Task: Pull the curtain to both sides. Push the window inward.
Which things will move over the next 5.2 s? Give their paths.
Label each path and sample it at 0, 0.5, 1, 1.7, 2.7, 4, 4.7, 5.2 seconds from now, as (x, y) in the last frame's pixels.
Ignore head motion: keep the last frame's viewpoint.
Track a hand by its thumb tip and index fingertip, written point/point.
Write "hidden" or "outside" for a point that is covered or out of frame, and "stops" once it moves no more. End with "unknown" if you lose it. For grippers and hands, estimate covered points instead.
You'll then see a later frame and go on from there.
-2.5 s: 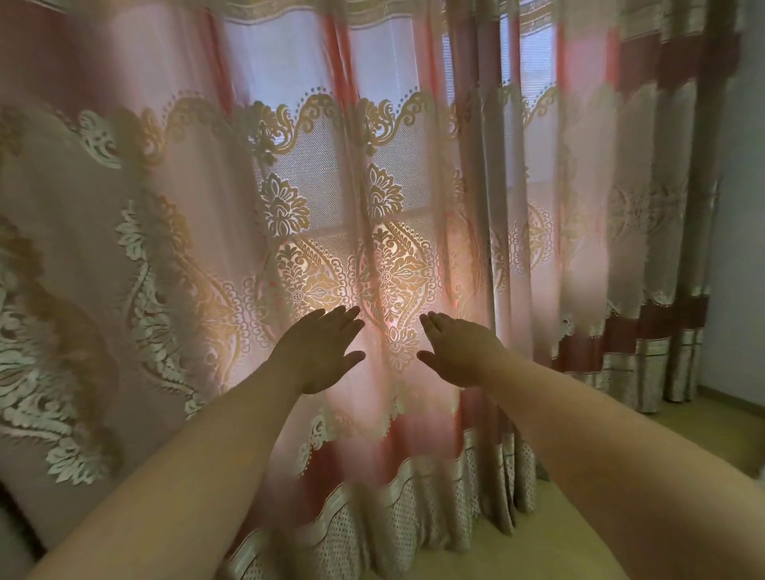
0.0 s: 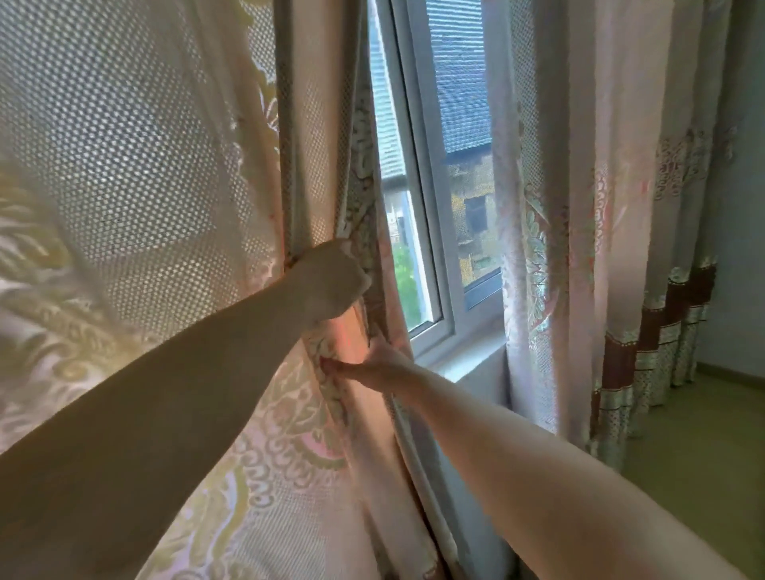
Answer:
pink patterned curtain panel: (203, 227) outside outside hidden hidden hidden hidden hidden
right hand: (317, 366)/(367, 326) (180, 364)/(232, 332) outside/(2, 461) outside unknown

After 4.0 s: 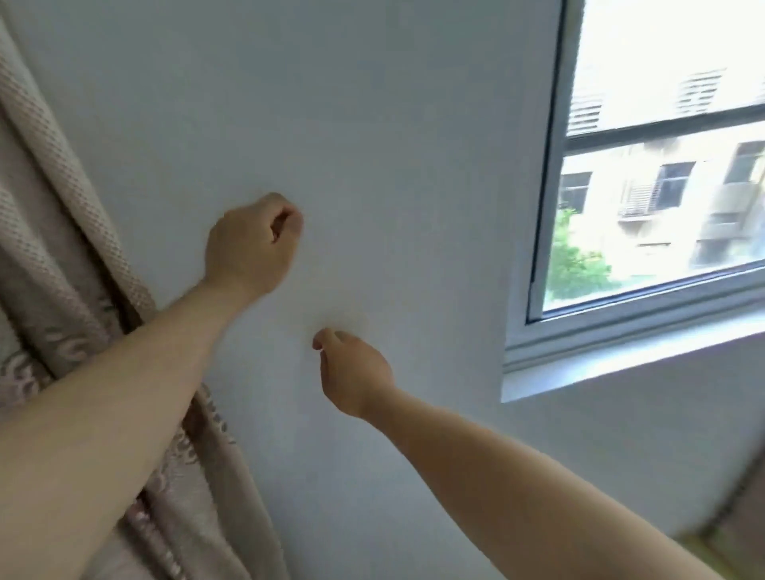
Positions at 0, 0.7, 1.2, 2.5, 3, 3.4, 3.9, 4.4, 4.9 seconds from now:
pink patterned curtain panel: (744, 520) (744, 520) (744, 520) outside outside outside outside outside outside
left hand: (295, 218)/(294, 225) outside outside outside outside outside outside outside outside
right hand: (330, 353)/(319, 338) outside outside outside outside outside outside outside outside

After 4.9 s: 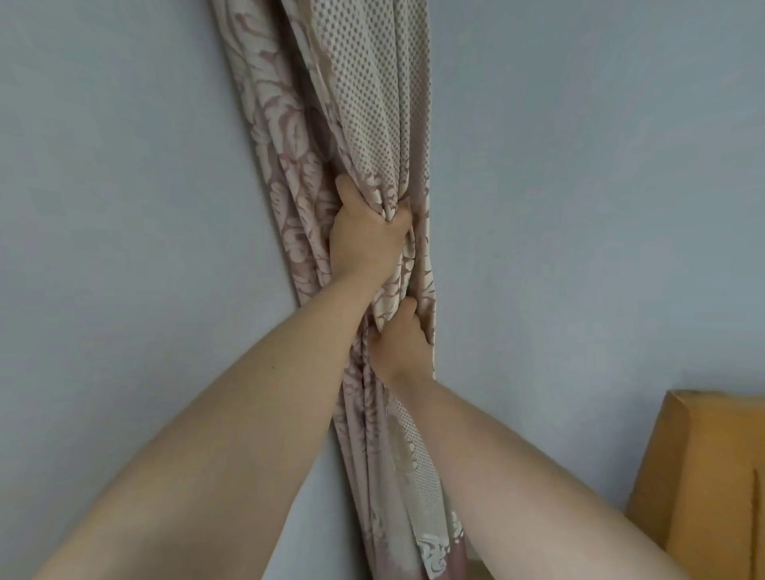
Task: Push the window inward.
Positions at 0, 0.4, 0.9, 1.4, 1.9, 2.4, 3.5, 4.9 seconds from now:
pink patterned curtain panel: (371, 221) (379, 204) (388, 213) (390, 200) (382, 204) (414, 243) (396, 425) (396, 425)
left hand: (404, 198)/(361, 184) (407, 189)/(380, 180) (423, 185)/(399, 180) (426, 194)/(402, 185) (434, 212)/(391, 212) (417, 263)/(381, 276) unknown
right hand: (370, 322)/(394, 312) (385, 280)/(398, 272) (405, 265)/(412, 260) (409, 269)/(426, 271) (409, 303)/(422, 321) (339, 371)/(353, 396) unknown

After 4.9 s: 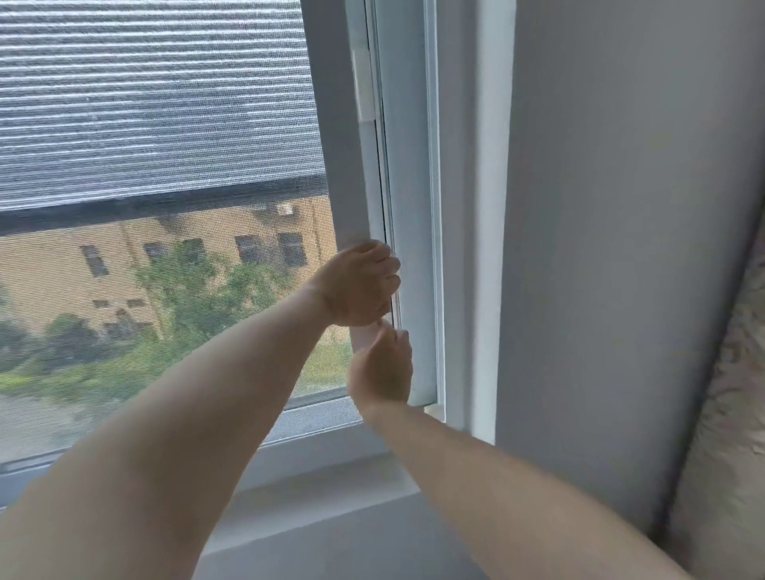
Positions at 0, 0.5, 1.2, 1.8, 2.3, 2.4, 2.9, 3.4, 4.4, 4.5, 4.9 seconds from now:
sliding mesh window screen: (167, 209) (67, 222) outside outside outside outside outside outside outside outside outside
left hand: (383, 294)/(368, 291) (323, 304)/(311, 300) (228, 318)/(216, 319) (140, 335)/(122, 337) (41, 350)/(68, 339) (9, 354)/(54, 334) outside outside outside outside outside
right hand: (371, 351)/(379, 322) (320, 366)/(322, 337) (240, 386)/(231, 359) (165, 402)/(146, 378) (105, 424)/(80, 401) (89, 426)/(64, 399) outside outside outside outside outside

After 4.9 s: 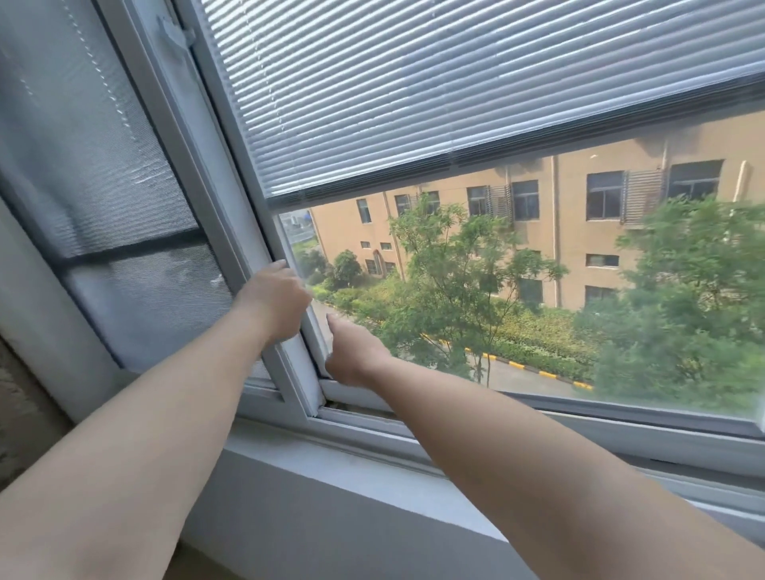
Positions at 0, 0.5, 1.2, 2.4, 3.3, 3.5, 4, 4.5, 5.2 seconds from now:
sliding glass window sash with blinds: (478, 155) (478, 155) (478, 155) (494, 150) (428, 161) (397, 168) (346, 179) (326, 179) (304, 187)
left hand: (289, 303)/(297, 307) (570, 216)/(571, 236) outside outside outside (714, 265)/outside (569, 280)/(632, 246) (484, 281)/(541, 250) (392, 288)/(435, 257)
right hand: (340, 354)/(331, 312) (540, 328)/(528, 293) outside outside outside (737, 376)/outside (611, 363)/(628, 298) (526, 351)/(541, 297) (430, 347)/(445, 298)

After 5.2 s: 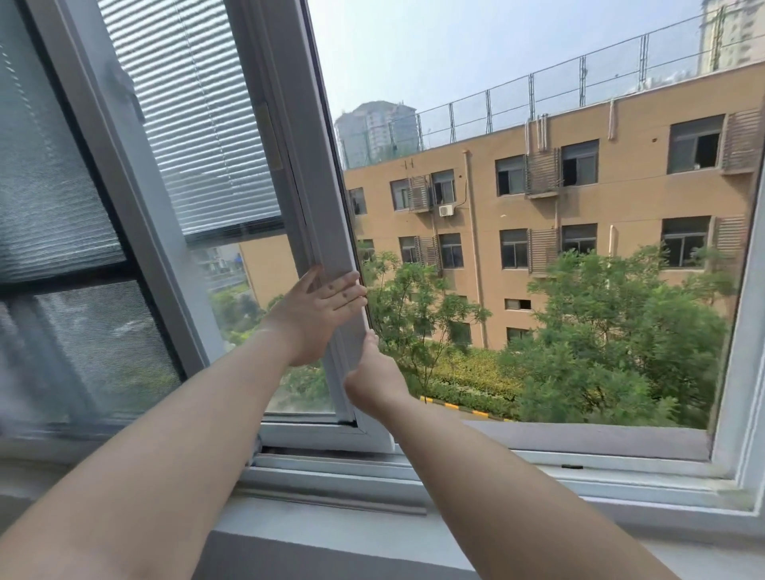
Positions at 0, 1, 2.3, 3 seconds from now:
sliding glass window sash with blinds: (239, 227) (191, 237) (199, 223) (194, 235)
left hand: (326, 319)/(366, 291) (239, 326)/(279, 299) (221, 318)/(252, 293) (217, 317)/(236, 293)
right hand: (363, 374)/(376, 328) (273, 377)/(289, 333) (250, 367)/(257, 325) (221, 372)/(243, 329)

